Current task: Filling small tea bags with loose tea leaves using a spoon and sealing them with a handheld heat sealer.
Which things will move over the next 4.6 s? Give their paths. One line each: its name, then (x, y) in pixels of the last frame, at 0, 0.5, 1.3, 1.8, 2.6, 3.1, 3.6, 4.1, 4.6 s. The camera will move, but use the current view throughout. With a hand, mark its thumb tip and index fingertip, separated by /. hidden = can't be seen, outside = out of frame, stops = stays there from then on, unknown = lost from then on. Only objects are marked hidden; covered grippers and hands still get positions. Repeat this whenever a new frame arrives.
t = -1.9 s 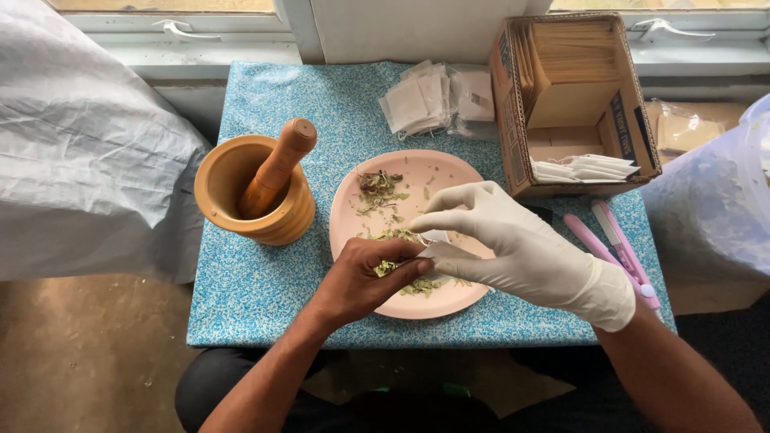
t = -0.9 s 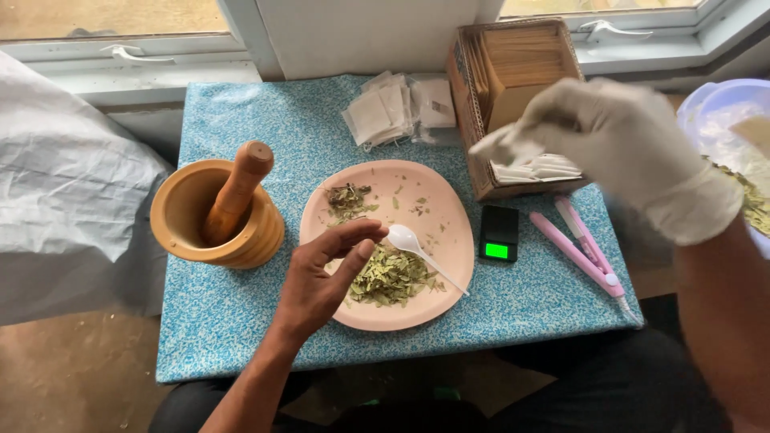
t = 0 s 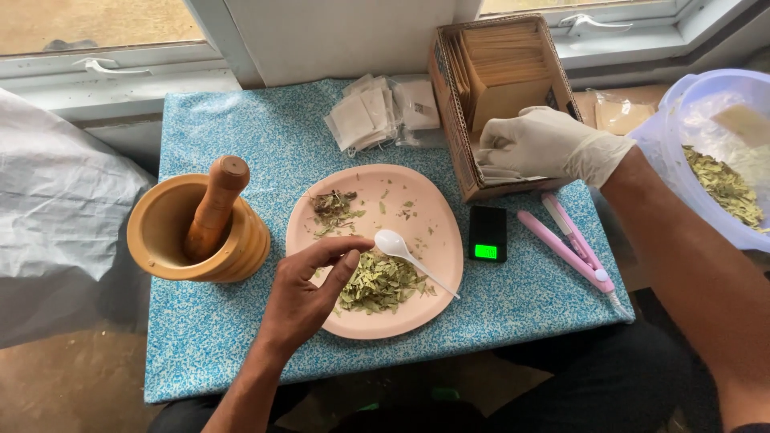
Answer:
left hand: (358, 252)/(370, 240) (361, 253)/(373, 241) (357, 253)/(372, 243) (361, 258)/(374, 246) (364, 260)/(377, 248) (363, 255)/(377, 244) (361, 255)/(374, 244) (341, 246)/(348, 233) (342, 237)/(334, 249)
right hand: (489, 159)/(486, 153) (475, 131)/(473, 140) (466, 146)/(474, 124) (530, 183)/(530, 157) (547, 187)/(532, 167) (495, 132)/(509, 153) (498, 141)/(511, 157) (480, 212)/(463, 193) (440, 254)/(430, 253)

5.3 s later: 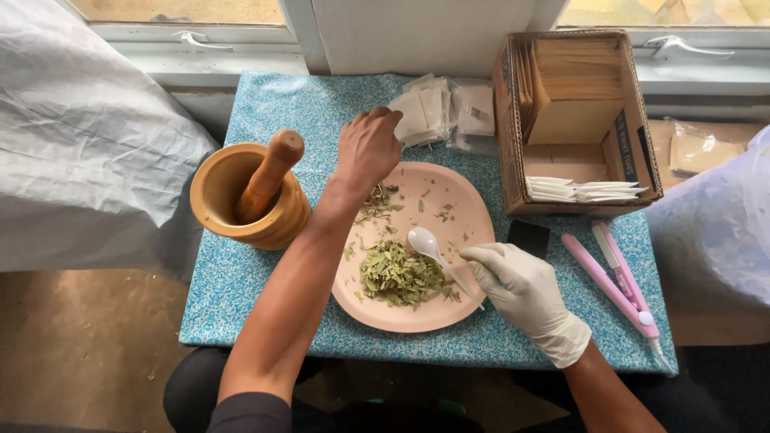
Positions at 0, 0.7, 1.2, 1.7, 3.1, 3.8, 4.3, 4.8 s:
small white tea bag: hidden (416, 110) (419, 114) (470, 136) (419, 237) (420, 256) stops
left hand: (388, 136)/(400, 117) (403, 127)/(404, 129) (410, 102)/(407, 99) (462, 128)/(462, 123) (417, 239)/(408, 232) (424, 271)/(407, 250) (418, 268)/(417, 258) (423, 275)/(427, 216)
right hand: (473, 258)/(462, 252) (473, 262)/(461, 256) (474, 263)/(462, 257) (500, 230)/(516, 199) (449, 235)/(465, 182) (444, 254)/(431, 253) (441, 263)/(442, 232) (442, 266)/(437, 235)

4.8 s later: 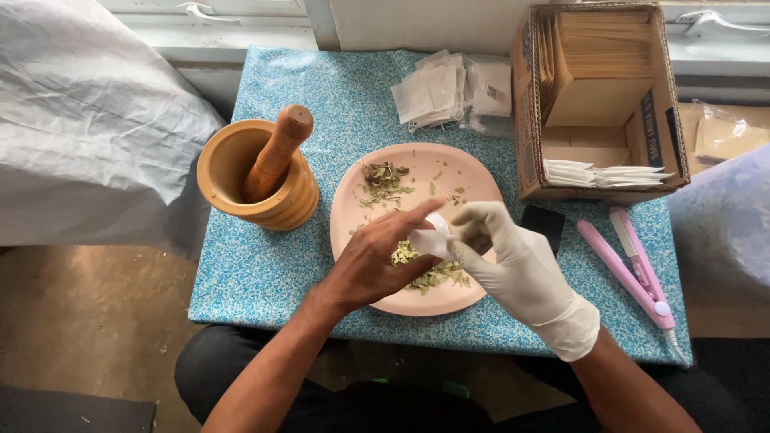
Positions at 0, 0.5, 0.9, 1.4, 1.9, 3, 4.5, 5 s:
white plastic spoon: (443, 231) (443, 231) (443, 231) (443, 231) (443, 231) (433, 202) (491, 246) (449, 246)
small white tea bag: (430, 242) (422, 238) (423, 239) (411, 250) (410, 246) (345, 239) stops
left hand: (435, 258)/(441, 198) (424, 249)/(431, 229) (430, 248)/(438, 219) (430, 274)/(440, 247) (424, 269)/(433, 222) (355, 256)/(360, 215) (358, 262)/(363, 225) (355, 261)/(361, 226)
right hand: (454, 250)/(451, 218) (438, 264)/(438, 231) (441, 257)/(448, 233) (436, 264)/(424, 249) (434, 256)/(425, 247) (483, 207)/(475, 199) (556, 250)/(530, 241) (501, 250)/(481, 239)

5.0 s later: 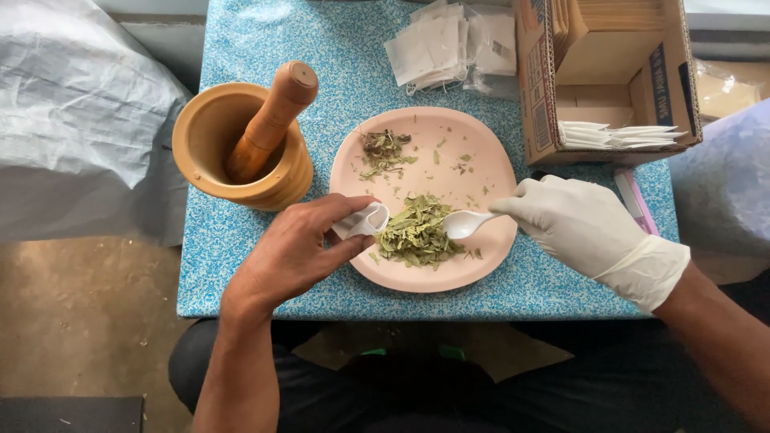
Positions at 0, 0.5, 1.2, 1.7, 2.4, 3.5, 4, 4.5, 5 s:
white plastic spoon: (479, 219) (496, 184) (459, 221) (473, 206) (472, 217) (443, 211) (421, 199) (443, 208) (436, 201)
small white tea bag: (362, 221) (362, 221) (368, 222) (373, 228) (392, 235) (413, 232) (389, 220) (408, 237) (391, 234)
left hand: (372, 240)/(374, 201) (372, 241)/(376, 201) (372, 243)/(380, 197) (380, 248)/(389, 203) (402, 254)/(404, 215) (421, 259)/(427, 205) (410, 229)/(404, 204) (413, 251)/(445, 204) (390, 207)/(435, 219)
right hand: (517, 218)/(494, 208) (546, 185)/(525, 178) (487, 211)/(462, 208) (515, 202)/(489, 194) (514, 211)/(487, 205) (486, 197)/(479, 209) (489, 172)/(473, 194) (484, 195)/(465, 198) (503, 176)/(483, 174)

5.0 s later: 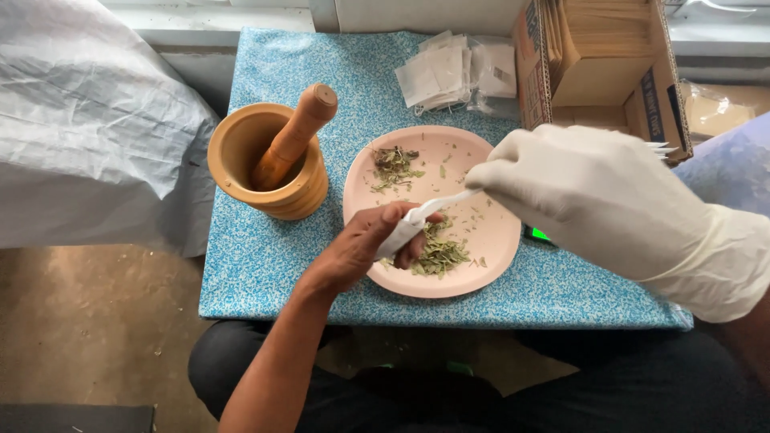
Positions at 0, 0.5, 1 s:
white plastic spoon: (440, 203) (472, 185) (454, 225)
small white tea bag: (399, 235) (374, 219) (381, 221)
left hand: (399, 209)/(441, 222) (365, 206)/(400, 202) (366, 230)/(402, 199)
right hand: (500, 179)/(482, 178) (506, 187)/(498, 179) (483, 213)/(468, 208)

